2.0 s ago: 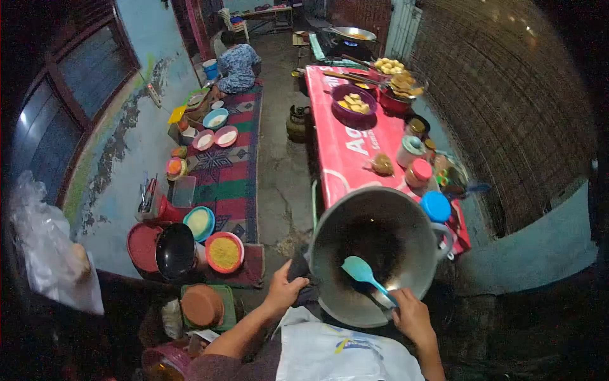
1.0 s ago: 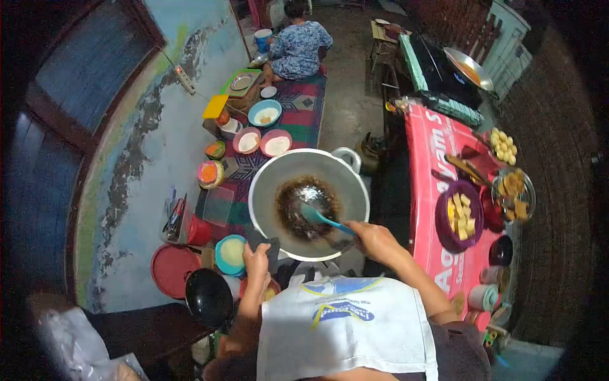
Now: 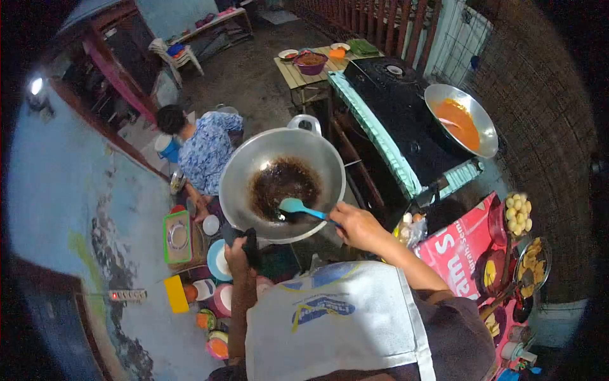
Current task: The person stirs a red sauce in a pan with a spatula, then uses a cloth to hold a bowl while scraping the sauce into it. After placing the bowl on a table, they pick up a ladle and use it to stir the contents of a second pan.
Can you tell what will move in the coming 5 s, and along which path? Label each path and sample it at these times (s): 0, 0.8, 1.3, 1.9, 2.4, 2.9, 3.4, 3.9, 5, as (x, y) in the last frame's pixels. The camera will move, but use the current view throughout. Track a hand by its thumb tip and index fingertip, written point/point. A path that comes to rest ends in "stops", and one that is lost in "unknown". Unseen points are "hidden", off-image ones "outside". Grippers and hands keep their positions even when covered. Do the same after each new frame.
large metal wok with dark residue: (283, 186) (357, 57) (397, 58) stops
blue spatula: (304, 210) (358, 75) (395, 69) (391, 61) stops
dark grey cloth: (243, 243) (316, 55) (362, 48) (364, 48) (310, 59) (244, 108) (238, 118) (247, 114) (265, 164)
thin lighting stick: hidden hidden hidden hidden hidden hidden hidden (323, 91) (332, 122)
left hand: (244, 241)/(239, 235) (318, 52)/(321, 53) (364, 46)/(366, 48) (367, 45)/(369, 47) (309, 53)/(312, 57) (244, 102)/(247, 108) (239, 116)/(241, 121) (248, 110)/(249, 116) (265, 159)/(264, 160)
right hand: (340, 228)/(334, 219) (360, 70)/(361, 66) (392, 61)/(394, 58) (385, 49)/(388, 46) (355, 84)/(359, 94) (355, 84)/(361, 87) (357, 82)/(362, 83) (326, 92)/(332, 96) (328, 137)/(330, 139)

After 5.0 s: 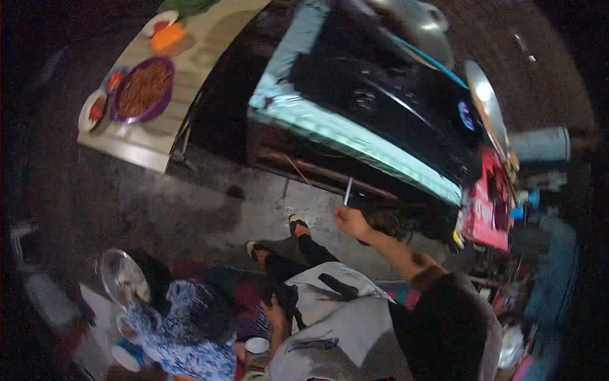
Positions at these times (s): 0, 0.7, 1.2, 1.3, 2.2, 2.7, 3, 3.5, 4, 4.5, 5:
dark grey cloth: (281, 301) (303, 286) (306, 293) (297, 287) (300, 290) (305, 297) (303, 297) (303, 297) (302, 299) (303, 300) (305, 305)
thin lighting stick: (304, 178) (478, 178) (476, 163) (477, 163) (476, 158) (476, 159) (479, 160) (480, 159) (478, 157) (466, 145) (424, 93)
left hand: (275, 298)/(266, 296) (297, 283)/(282, 283) (302, 292)/(284, 296) (290, 288)/(277, 290) (294, 289)/(281, 291) (302, 295)/(287, 300) (300, 295)/(286, 300) (299, 295)/(285, 300) (300, 297)/(286, 301) (300, 298)/(287, 300) (301, 305)/(289, 306)
right hand: (339, 215)/(340, 212) (479, 195)/(480, 195) (480, 187)/(480, 185) (481, 186)/(481, 185) (483, 185)/(483, 184) (482, 186)/(482, 185) (482, 186)/(483, 184) (483, 182)/(484, 180) (483, 185)/(484, 183) (478, 184)/(479, 182) (441, 118)/(442, 115)

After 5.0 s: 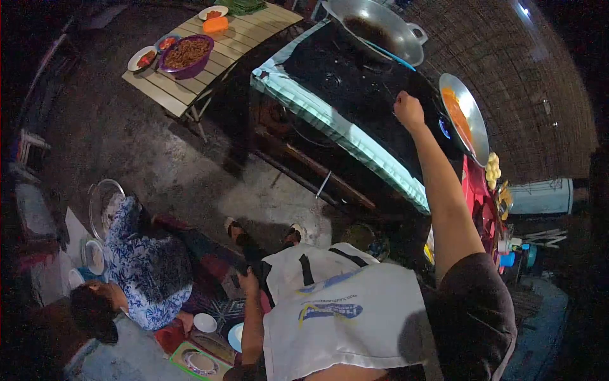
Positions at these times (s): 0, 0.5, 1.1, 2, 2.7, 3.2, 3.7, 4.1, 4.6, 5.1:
dark grey cloth: (253, 271) (251, 271) (253, 262) (254, 260) (254, 258) (251, 258) (246, 256) (246, 254) (251, 255) (253, 255)
thin lighting stick: (384, 81) (436, 152) (449, 154) (447, 153) (425, 129) (381, 75) (392, 96) (448, 158) (448, 150) (449, 150)
left hand: (249, 268)/(239, 268) (247, 266)/(236, 267) (250, 257)/(238, 259) (250, 256)/(238, 259) (251, 253)/(238, 255) (249, 259)/(238, 259) (244, 254)/(232, 255) (243, 248)/(232, 250) (249, 252)/(237, 254) (250, 251)/(237, 254)
right hand: (400, 103)/(402, 101) (444, 184)/(446, 183) (452, 183)/(454, 182) (450, 184)/(452, 184) (437, 171)/(439, 169) (403, 104)/(406, 103) (414, 132)/(416, 130) (449, 187)/(450, 186) (451, 180)/(453, 180) (452, 180)/(454, 179)

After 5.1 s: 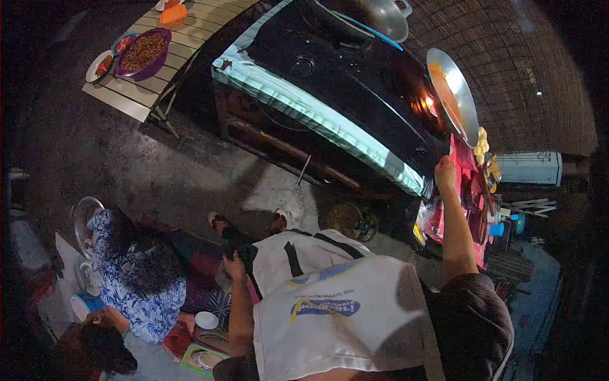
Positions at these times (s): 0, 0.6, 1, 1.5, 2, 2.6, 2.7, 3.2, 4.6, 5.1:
thin lighting stick: (437, 130) (436, 134) (432, 132) (400, 105) (406, 107) (438, 132) (438, 132) (438, 130) (380, 79) (363, 57)
right hand: (441, 163)/(443, 162) (442, 167)/(443, 166) (439, 170)/(441, 169) (420, 148)/(422, 147) (424, 150)/(426, 147) (445, 163)/(447, 162) (445, 164)/(447, 164) (444, 162)/(446, 161) (406, 115)/(408, 111) (394, 87)/(396, 84)

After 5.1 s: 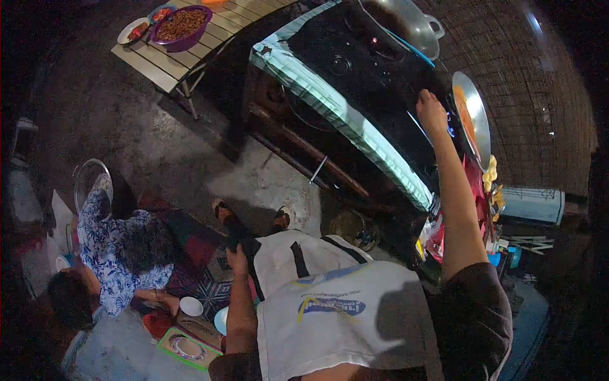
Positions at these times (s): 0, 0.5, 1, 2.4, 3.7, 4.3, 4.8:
dark grey cloth: (242, 245) (236, 227) (280, 178) (234, 256) (234, 262) (225, 279) (203, 261)
thin lighting stick: (397, 67) (447, 155) (455, 154) (454, 154) (403, 99) (290, 126) (288, 110)
left hand: (240, 245)/(227, 245) (239, 224)/(229, 223) (271, 162)/(267, 169) (222, 241)/(219, 247) (228, 254)/(225, 262) (212, 272)/(215, 280) (193, 258)/(199, 266)
right hand: (421, 99)/(423, 97) (451, 190)/(453, 189) (460, 182)/(460, 182) (456, 185)/(458, 184) (425, 141)/(426, 138) (300, 152)/(301, 152) (303, 151)/(301, 150)

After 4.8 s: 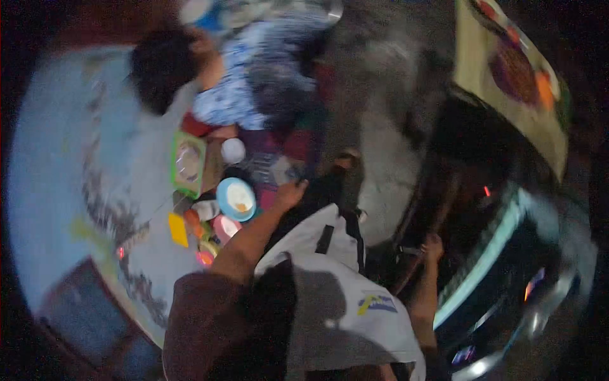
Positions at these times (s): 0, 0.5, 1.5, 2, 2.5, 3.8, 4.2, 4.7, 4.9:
dark grey cloth: (306, 189) (339, 194) (403, 314) (423, 340) (473, 351) (475, 361) (476, 357) stops
left hand: (306, 180)/(298, 183) (342, 186)/(335, 186) (410, 300)/(422, 314) (423, 338)/(423, 336) (479, 352)/(481, 344) (478, 364)/(478, 360) (479, 361)/(479, 356) stops
right hand: (430, 238)/(430, 235) (408, 254)/(409, 254) (421, 347)/(429, 339) outside outside outside outside outside outside

